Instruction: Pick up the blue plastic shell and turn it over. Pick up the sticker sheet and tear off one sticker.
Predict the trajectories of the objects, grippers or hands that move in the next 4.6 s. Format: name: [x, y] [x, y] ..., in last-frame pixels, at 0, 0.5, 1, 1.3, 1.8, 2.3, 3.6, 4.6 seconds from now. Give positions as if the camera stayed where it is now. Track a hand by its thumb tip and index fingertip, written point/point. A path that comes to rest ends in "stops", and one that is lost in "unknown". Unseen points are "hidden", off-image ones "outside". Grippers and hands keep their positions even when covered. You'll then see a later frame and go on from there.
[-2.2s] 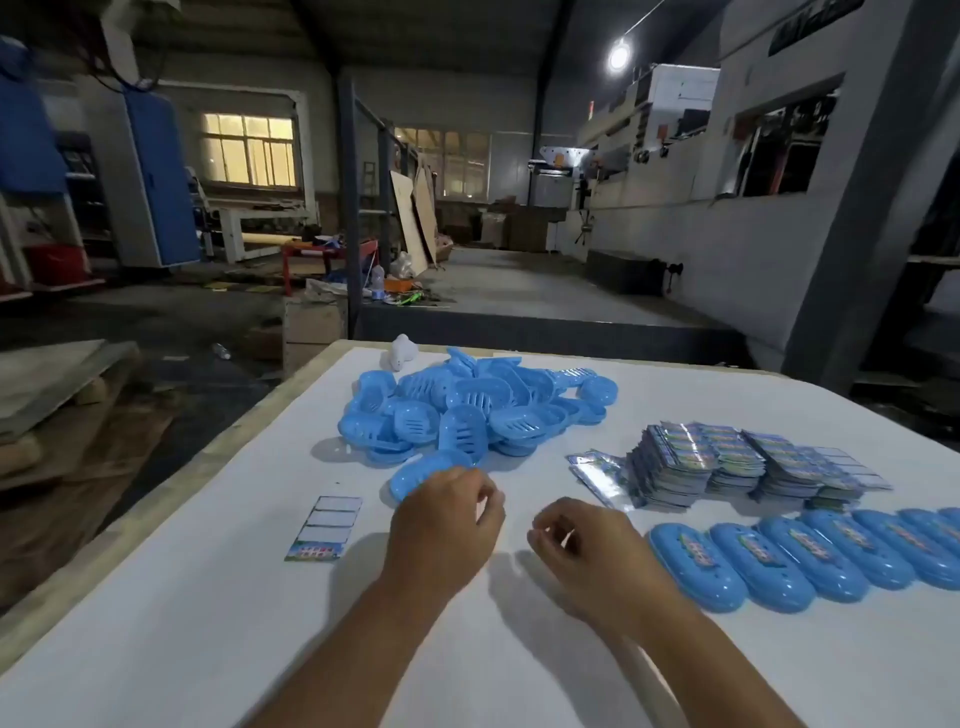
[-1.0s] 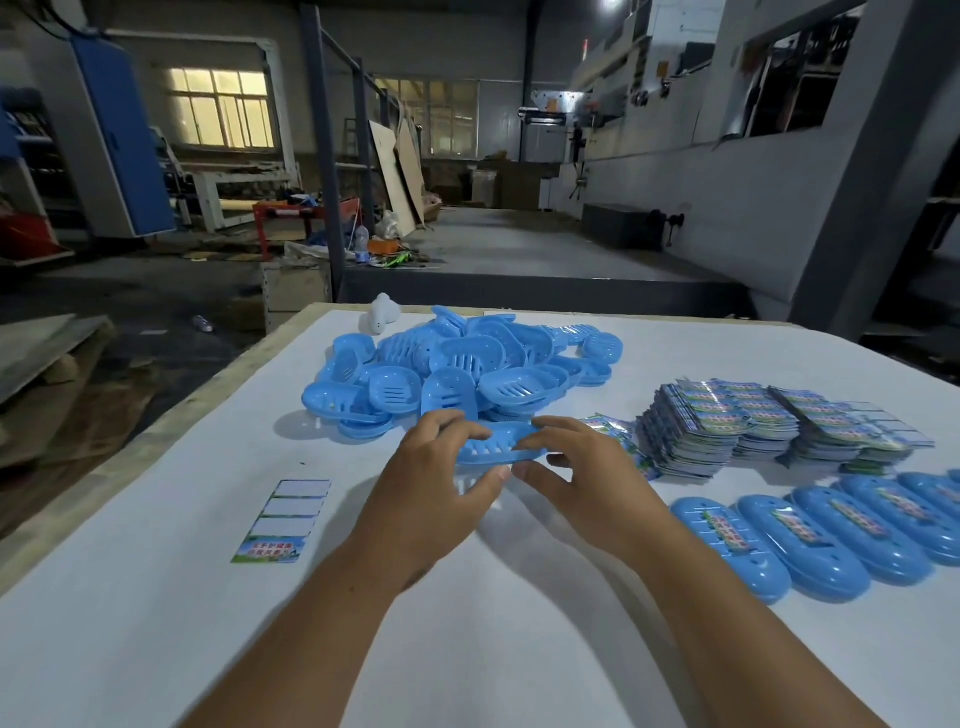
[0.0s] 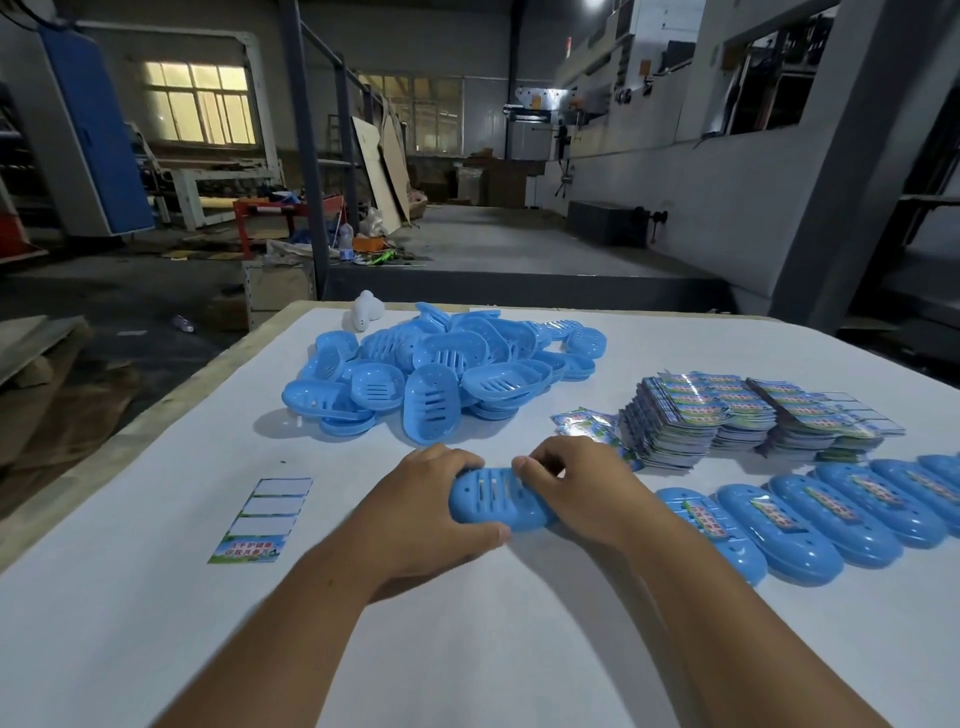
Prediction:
colorful sticker sheet: [588, 429] [585, 434] [533, 399] [466, 419] [479, 464] [465, 459] [499, 481] [499, 471]
left hand: [510, 532]/[490, 463] [512, 503]/[483, 450] [483, 434]/[476, 467] [464, 419]/[471, 441] [474, 446]/[481, 452] [483, 440]/[466, 421] [467, 437]/[480, 449] [485, 450]/[497, 461]
right hand: [518, 457]/[531, 480] [577, 460]/[595, 475] [561, 410]/[563, 432] [478, 458]/[470, 467] [514, 430]/[520, 394] [486, 443]/[481, 449] [503, 431]/[521, 417] [498, 449]/[516, 479]

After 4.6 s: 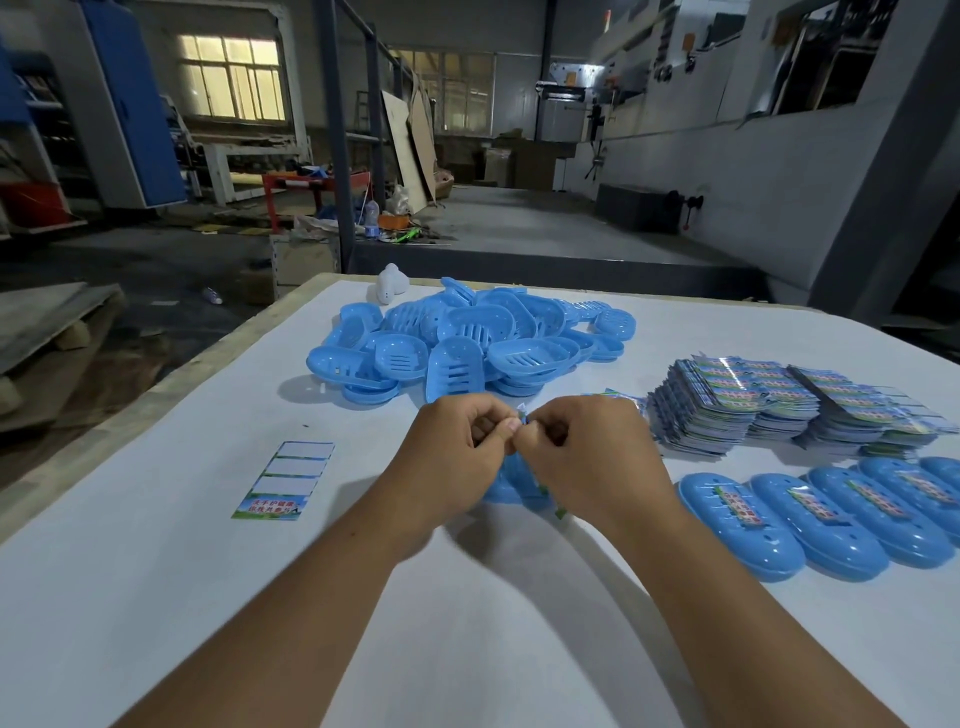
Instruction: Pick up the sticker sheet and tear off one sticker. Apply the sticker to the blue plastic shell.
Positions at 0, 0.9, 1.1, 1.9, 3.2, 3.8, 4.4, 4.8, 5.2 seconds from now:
blue slotted plastic shell: [514, 480] [514, 480] [514, 480] [514, 480] [514, 480] [514, 480] [524, 486] [599, 500] [691, 518]
colorful sticker sheet: [526, 443] [411, 487] [416, 485] [418, 505] stops
small colorful sticker: [523, 416] [550, 413] [544, 419] [522, 413] [521, 461] [522, 461] [521, 459] [596, 482] [679, 503]
left hand: [511, 422]/[523, 434] [402, 407]/[387, 436] [410, 412]/[397, 428] [519, 403]/[526, 417] [506, 458]/[501, 469] [508, 454]/[491, 474] [508, 440]/[486, 435] [485, 436]/[476, 459] [502, 446]/[489, 459]
right hand: [525, 422]/[542, 453] [573, 414]/[574, 441] [563, 415]/[573, 443] [522, 411]/[529, 443] [531, 455]/[556, 479] [532, 453]/[568, 484] [521, 448]/[542, 413] [563, 489]/[579, 458] [657, 501]/[677, 463]

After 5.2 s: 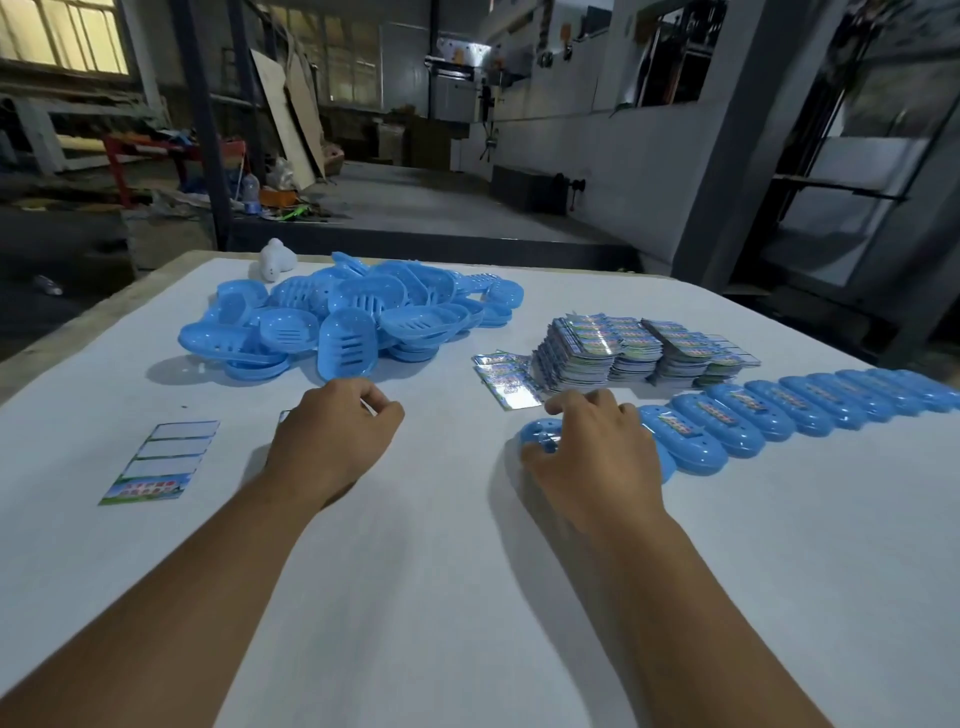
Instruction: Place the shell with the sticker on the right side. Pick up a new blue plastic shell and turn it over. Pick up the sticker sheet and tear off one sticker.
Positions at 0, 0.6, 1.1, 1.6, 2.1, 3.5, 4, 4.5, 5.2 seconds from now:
blue slotted plastic shell: [346, 345] [346, 345] [343, 341] [371, 361] [414, 408] [396, 412] stops
mostly empty white sticker sheet: [162, 461] [162, 461] [162, 461] [162, 461] [128, 475] [376, 344] [380, 348] [379, 351] [395, 349]
small colorful sticker: [147, 488] [147, 488] [147, 488] [147, 488] hidden [385, 382] [389, 383] [392, 389] [405, 390]
left hand: [395, 405]/[384, 418] [390, 397]/[382, 409] [359, 372]/[353, 368] [327, 329]/[343, 347] [247, 395]/[236, 383] [355, 361]/[350, 337] [373, 379]/[362, 338] [393, 389]/[381, 361] [375, 379]/[376, 371]
right hand: [534, 437]/[550, 404] [476, 394]/[474, 378] [419, 389]/[409, 373] [371, 399]/[390, 318] [413, 417]/[428, 375] [405, 370]/[408, 348] [408, 375]/[426, 359] [403, 398]/[413, 426] [428, 392]/[457, 411]

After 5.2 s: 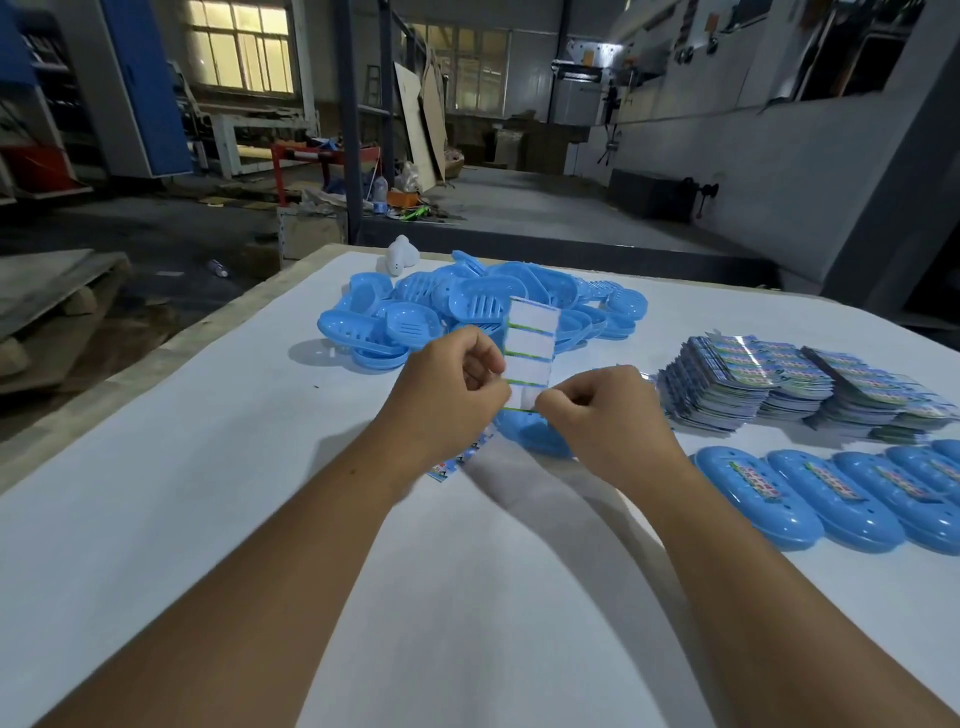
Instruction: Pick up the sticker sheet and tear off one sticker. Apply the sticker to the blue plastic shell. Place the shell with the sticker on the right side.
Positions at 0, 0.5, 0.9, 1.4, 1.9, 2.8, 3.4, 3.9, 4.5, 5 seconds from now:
blue slotted plastic shell: [537, 429] [537, 429] [537, 429] [537, 429] [537, 429] [537, 429] [551, 425] [604, 456] [754, 493] hidden
mostly empty white sticker sheet: [528, 354] [408, 402] [396, 403] stops
small colorful sticker: [533, 399] [561, 397] [538, 389] [538, 383] [541, 374] [550, 410] [551, 412] [597, 435] hidden hidden
left hand: [497, 383]/[500, 375] [381, 382]/[375, 392] [532, 384]/[529, 393] [532, 382]/[533, 385] [523, 357]/[522, 377] [534, 398]/[528, 402] [543, 400]/[527, 379] [515, 386]/[512, 380] [519, 388]/[513, 387] [515, 348]/[522, 296]
right hand: [551, 403]/[580, 428] [572, 399]/[595, 430] [553, 396]/[590, 422] [548, 389]/[533, 408] [553, 370]/[560, 395] [559, 408]/[580, 427] [554, 404]/[574, 394] [560, 448]/[574, 419] [682, 478]/[667, 424] [596, 414]/[584, 400]

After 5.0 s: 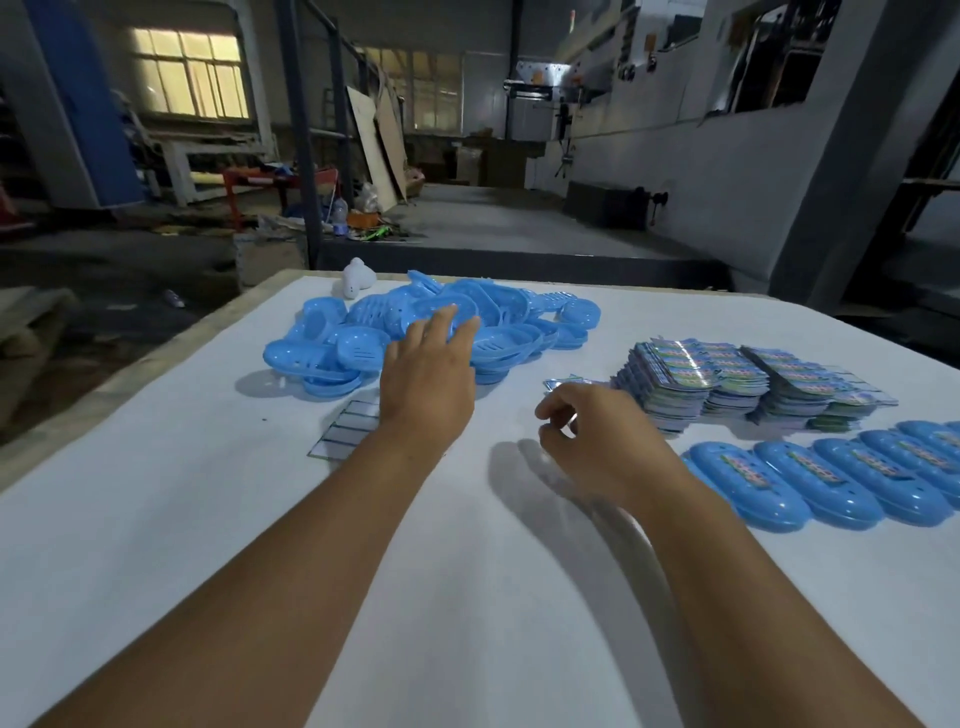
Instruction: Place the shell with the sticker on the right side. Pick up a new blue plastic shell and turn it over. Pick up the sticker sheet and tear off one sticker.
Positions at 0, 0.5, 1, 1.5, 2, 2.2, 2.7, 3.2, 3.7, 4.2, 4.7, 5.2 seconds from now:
blue slotted plastic shell: [492, 344] [478, 342] [504, 446] [502, 452] [505, 467] stops
colorful sticker sheet: [413, 471] [413, 471] [413, 471] [409, 463] [476, 423] [496, 417] [501, 422] [502, 429] [508, 432] [498, 422] [416, 447] hidden
small colorful sticker: hidden hidden hidden hidden [477, 402] [495, 400] [500, 404] [502, 408] [507, 413] [514, 406] [526, 409] [506, 408]
left hand: [466, 366]/[469, 314] [444, 327]/[445, 329] [424, 407]/[409, 412] [426, 464]/[401, 405] [488, 405]/[482, 392] [466, 383]/[471, 398] [466, 400]/[475, 420] [487, 402]/[492, 415] [494, 407]/[499, 418] [468, 401]/[464, 420] [391, 412]/[367, 429] [508, 398]/[505, 422]
right hand: [547, 427]/[535, 413] [521, 408]/[532, 352] [492, 466]/[505, 405] [496, 473]/[507, 419] [496, 401]/[499, 391] [516, 394]/[514, 389] [513, 390]/[524, 376] [496, 403]/[493, 413] [516, 413]/[516, 437] [529, 407]/[513, 425] [545, 408]/[533, 432] [520, 408]/[528, 430]

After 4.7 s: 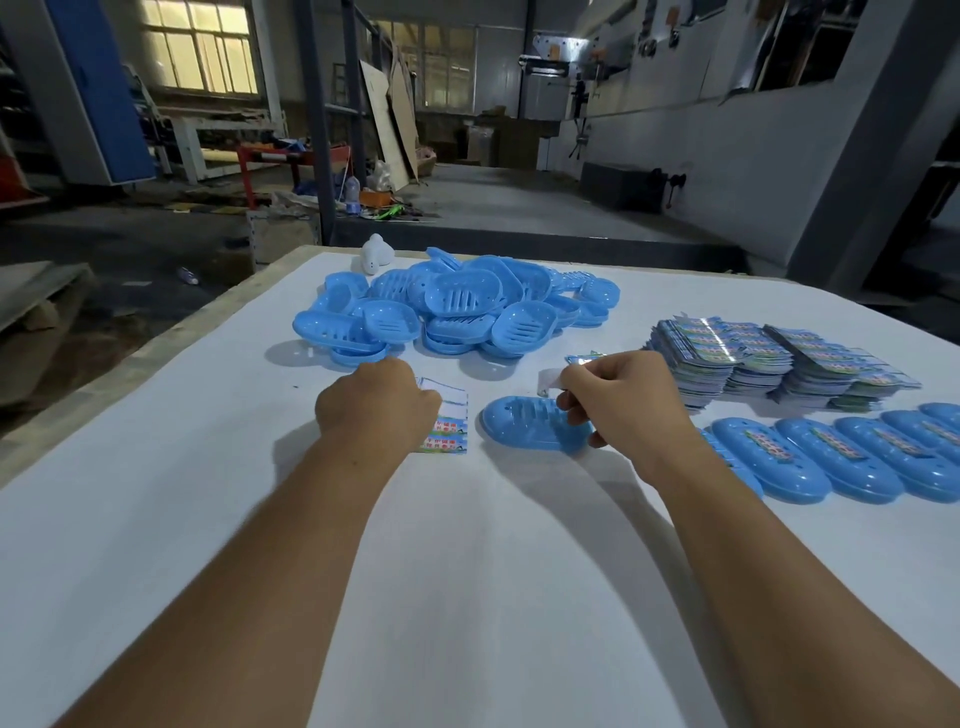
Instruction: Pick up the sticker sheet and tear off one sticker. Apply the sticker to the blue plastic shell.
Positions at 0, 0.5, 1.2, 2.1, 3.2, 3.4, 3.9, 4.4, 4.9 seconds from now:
blue slotted plastic shell: [535, 423] [535, 423] [535, 423] [535, 423] [535, 423] [545, 432] [620, 481] [706, 474] [694, 491]
colorful sticker sheet: [442, 416] hidden hidden hidden [408, 431] hidden hidden hidden hidden
small colorful sticker: [552, 380] [534, 377] [529, 373] [537, 403] [540, 407] [532, 403] hidden hidden hidden
left hand: [419, 382]/[395, 397] [537, 367]/[533, 391] [525, 364]/[527, 374] [522, 394]/[515, 411] [531, 389]/[497, 380] [519, 380]/[495, 386] [490, 358]/[473, 390] [492, 375]/[481, 384] [513, 356]/[511, 329]
right hand: [571, 379]/[560, 402] [548, 378]/[555, 399] [536, 371]/[528, 390] [552, 394]/[578, 429] [541, 400]/[588, 402] [531, 391]/[537, 380] [555, 463]/[604, 449] [662, 448]/[635, 393] [575, 424]/[568, 394]

